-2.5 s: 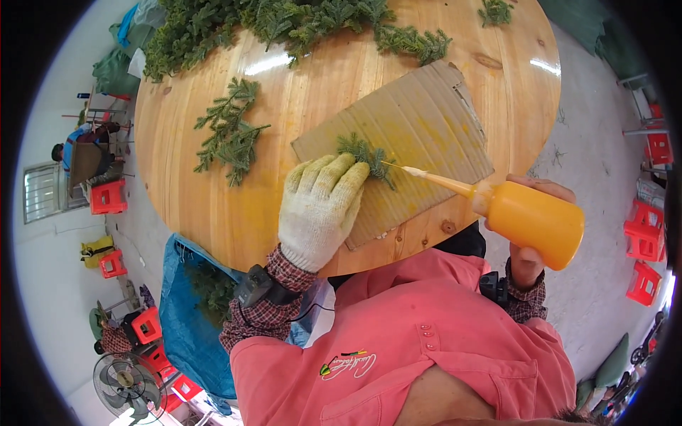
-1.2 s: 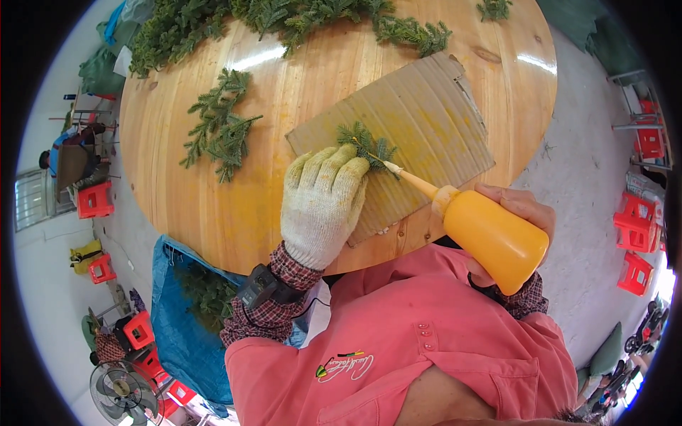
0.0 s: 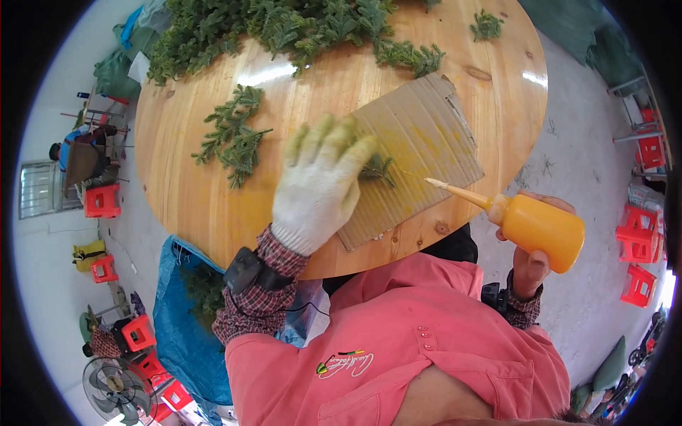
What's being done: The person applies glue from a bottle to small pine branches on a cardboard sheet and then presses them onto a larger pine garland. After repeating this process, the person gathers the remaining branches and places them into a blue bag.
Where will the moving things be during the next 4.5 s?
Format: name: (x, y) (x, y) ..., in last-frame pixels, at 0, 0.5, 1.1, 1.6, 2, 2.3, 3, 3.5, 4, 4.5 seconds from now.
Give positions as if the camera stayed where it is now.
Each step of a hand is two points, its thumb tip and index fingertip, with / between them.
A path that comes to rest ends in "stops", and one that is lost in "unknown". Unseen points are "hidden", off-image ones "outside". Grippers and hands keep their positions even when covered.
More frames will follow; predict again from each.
orange glue squeeze bottle: (538, 229) (537, 211) (540, 206) (548, 208) (531, 206) (528, 200) (529, 197) (530, 196) (516, 199) (531, 195)
small pine sprig: (373, 167) (229, 135) hidden hidden hidden hidden hidden hidden hidden hidden
small pine sprig: hidden hidden (300, 57) (360, 152) (370, 151) (371, 153) (369, 148) stops
left hand: (349, 168)/(358, 145) (232, 134)/(227, 108) (285, 72)/(279, 66) (330, 152)/(333, 140) (350, 173)/(355, 148) (354, 168)/(359, 144) (362, 170)/(364, 152) (370, 160)/(365, 140) (367, 159)/(352, 125) (357, 153)/(357, 134)
right hand: (536, 256)/(541, 200) (541, 235)/(538, 181) (547, 225)/(543, 179) (556, 230)/(550, 181) (537, 229)/(534, 175) (531, 224)/(529, 169) (534, 218)/(528, 166) (535, 218)/(528, 167) (507, 232)/(519, 164) (531, 222)/(528, 164)

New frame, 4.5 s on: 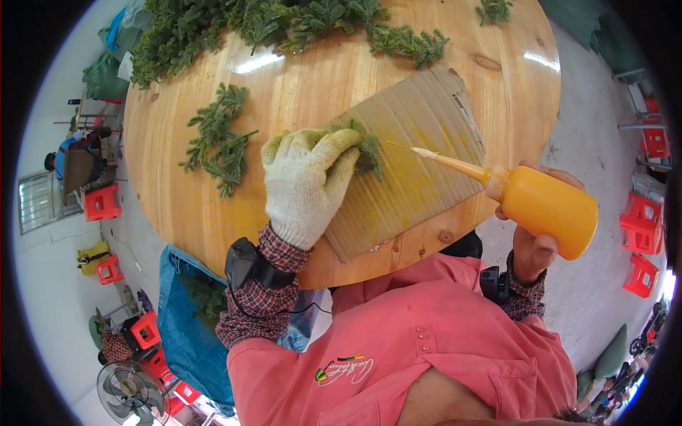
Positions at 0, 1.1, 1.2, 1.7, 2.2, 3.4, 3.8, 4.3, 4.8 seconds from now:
orange glue squeeze bottle: (545, 209) (515, 222) (511, 222) (463, 236) (442, 245) (493, 258) (461, 242) (471, 253) (498, 254)
small pine sprig: (364, 149) (326, 192) (326, 192) (340, 184) (338, 182) hidden (343, 180) stops
left hand: (353, 156)/(351, 135) (305, 207)/(296, 190) (312, 208)/(304, 190) (331, 212)/(326, 190) (330, 211)/(325, 189) unknown
right hand: (543, 245)/(543, 170) (509, 261)/(519, 175) (505, 261)/(516, 174) (427, 277)/(477, 188) (403, 282)/(454, 202) (474, 315)/(510, 215) (433, 289)/(476, 194) (445, 301)/(485, 206) (471, 288)/(515, 211)

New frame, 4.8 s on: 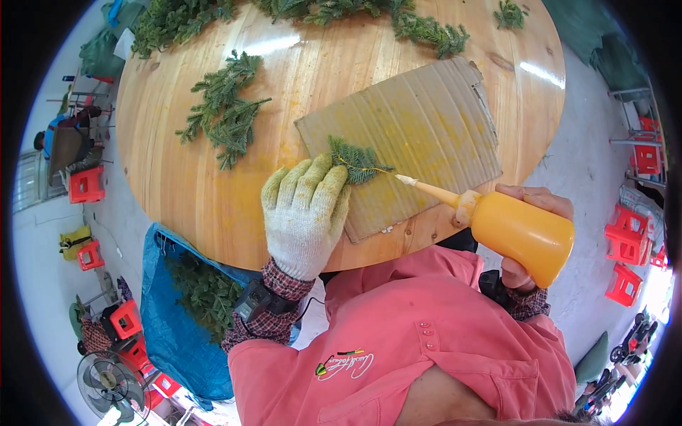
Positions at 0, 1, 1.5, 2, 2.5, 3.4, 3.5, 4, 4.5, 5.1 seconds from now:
orange glue squeeze bottle: (518, 234) (548, 204) (551, 204) (550, 202) (552, 208) (486, 235) (482, 238) (473, 251) (476, 274) (492, 270)
small pine sprig: (356, 161) hidden hidden hidden (216, 170) stops
small pine sprig: hidden hidden hidden (297, 52) (367, 145) (384, 153) (384, 152) (385, 152) (386, 150) (392, 151)
left hand: (340, 191)/(340, 168) (209, 109)/(193, 88) (277, 24)/(258, 27) (286, 80)/(270, 83) (351, 173)/(338, 150) (372, 163)/(360, 121) (375, 163)/(360, 121) (379, 165)/(360, 121) (378, 162)/(360, 120) (377, 164)/(378, 117)
right hand: (493, 267)/(532, 195) (559, 228)/(548, 174) (560, 230)/(551, 177) (558, 226)/(550, 174) (562, 233)/(551, 176) (441, 277)/(509, 197) (437, 277)/(507, 201) (424, 282)/(500, 219) (425, 302)/(501, 247) (442, 306)/(516, 239)

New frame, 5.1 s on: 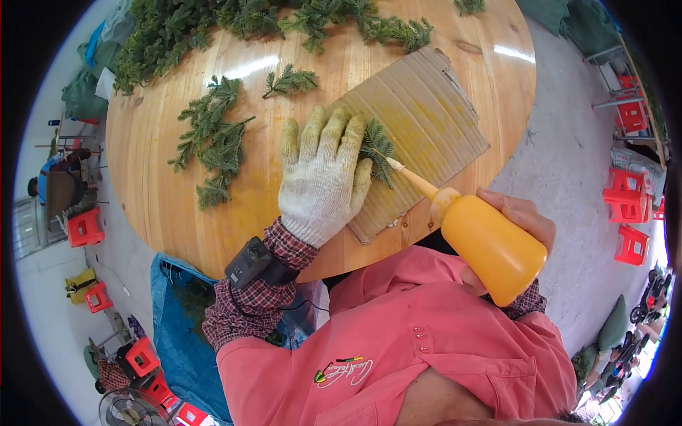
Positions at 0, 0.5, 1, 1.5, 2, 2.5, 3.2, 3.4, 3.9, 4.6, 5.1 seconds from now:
orange glue squeeze bottle: (490, 244) (485, 230) (490, 251) (501, 270) (530, 145) (486, 135) (479, 142) (483, 144) (512, 158) (483, 199) (463, 203)
small pine sprig: (375, 149) (378, 148) (380, 149) (381, 149) (306, 148) (231, 153) (240, 152) stops
small pine sprig: (291, 82) (291, 82) (291, 82) (291, 82) (291, 82) (291, 82) (276, 77) (298, 98) (345, 152) (357, 142) (356, 142)
left hand: (365, 164)/(358, 119) (367, 164)/(360, 120) (367, 162)/(359, 120) (362, 160)/(356, 119) (386, 170)/(385, 131) (251, 133)/(245, 112) (269, 94)/(265, 82) (293, 113)/(282, 115) (330, 167)/(309, 146) (349, 166)/(347, 141) (349, 166)/(346, 143)
right hand: (448, 288)/(508, 210) (444, 275)/(504, 198) (451, 289)/(508, 221) (473, 313)/(519, 238) (556, 160)/(520, 130) (511, 138)/(478, 122) (509, 142)/(474, 127) (510, 143)/(474, 129) (536, 168)/(507, 139) (458, 239)/(493, 157) (428, 247)/(475, 166)

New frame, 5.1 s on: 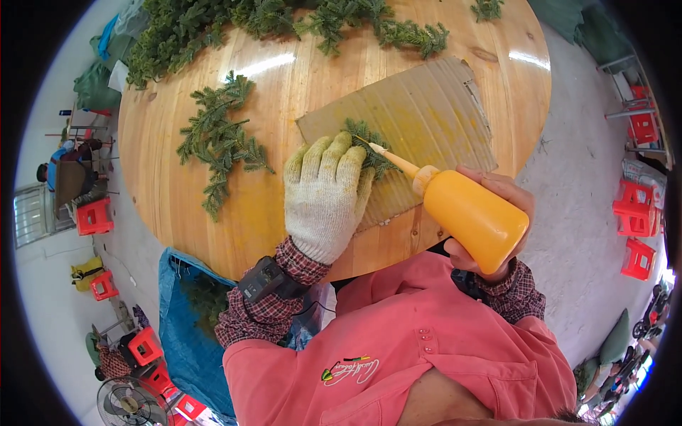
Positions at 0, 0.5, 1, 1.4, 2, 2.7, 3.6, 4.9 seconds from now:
orange glue squeeze bottle: (473, 216) (479, 219) (475, 213) (486, 224) (511, 239) (526, 155) (509, 163) (526, 165)
right hand: (437, 258)/(487, 179) (444, 258)/(493, 183) (442, 251)/(488, 177) (453, 258)/(499, 185) (487, 281)/(524, 206) (550, 164)/(521, 140) (533, 168)/(502, 151) (551, 175)/(523, 150)

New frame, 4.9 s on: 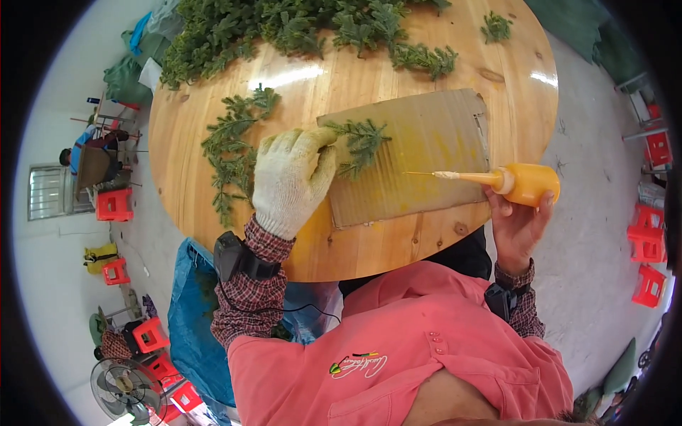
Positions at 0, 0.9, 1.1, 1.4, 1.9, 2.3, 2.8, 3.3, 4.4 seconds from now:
orange glue squeeze bottle: (527, 183) (528, 186) (528, 183) (528, 186) (528, 186) (529, 185) (528, 185) (527, 191) (470, 229)
small pine sprig: (356, 138) (356, 160) (353, 159) (337, 106) (296, 102) (318, 98) (365, 164) (369, 166) hidden
small pine sprig: (361, 155) (336, 116) (330, 107) (320, 92) (315, 107) (361, 83) stops
left hand: (330, 151)/(327, 136) (326, 157)/(339, 143) (325, 159)/(335, 144) (314, 133)/(315, 117) (289, 122)/(284, 110) (309, 134)/(307, 125) (329, 183)/(334, 170) (348, 192)/(364, 175) unknown

